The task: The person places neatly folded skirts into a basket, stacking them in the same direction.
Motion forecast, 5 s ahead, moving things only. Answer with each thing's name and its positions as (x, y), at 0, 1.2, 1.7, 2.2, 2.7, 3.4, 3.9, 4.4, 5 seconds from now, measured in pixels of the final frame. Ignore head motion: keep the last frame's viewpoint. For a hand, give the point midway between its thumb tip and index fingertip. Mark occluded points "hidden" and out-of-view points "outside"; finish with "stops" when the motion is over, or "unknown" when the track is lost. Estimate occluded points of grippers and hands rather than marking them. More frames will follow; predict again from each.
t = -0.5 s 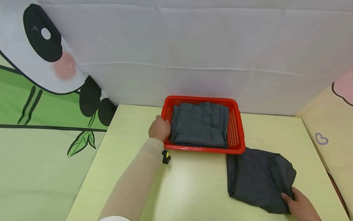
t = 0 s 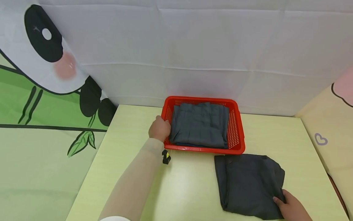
folded dark gray skirt: hidden (213, 183) (201, 182) stops
left hand: (160, 122) (160, 121) (161, 121) (161, 121) (161, 120) (152, 163) (163, 179) (182, 179) (183, 180)

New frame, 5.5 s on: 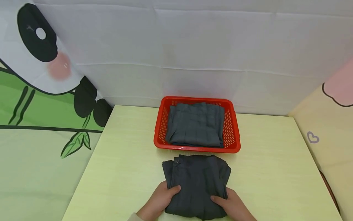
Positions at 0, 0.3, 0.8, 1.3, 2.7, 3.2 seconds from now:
folded dark gray skirt: (196, 186) (197, 184) (202, 173) (200, 138) (195, 121) (197, 121)
left hand: (177, 182) (176, 179) (178, 167) (177, 134) (173, 123) (170, 119)
right hand: (206, 189) (209, 187) (216, 175) (211, 142) (208, 127) (210, 129)

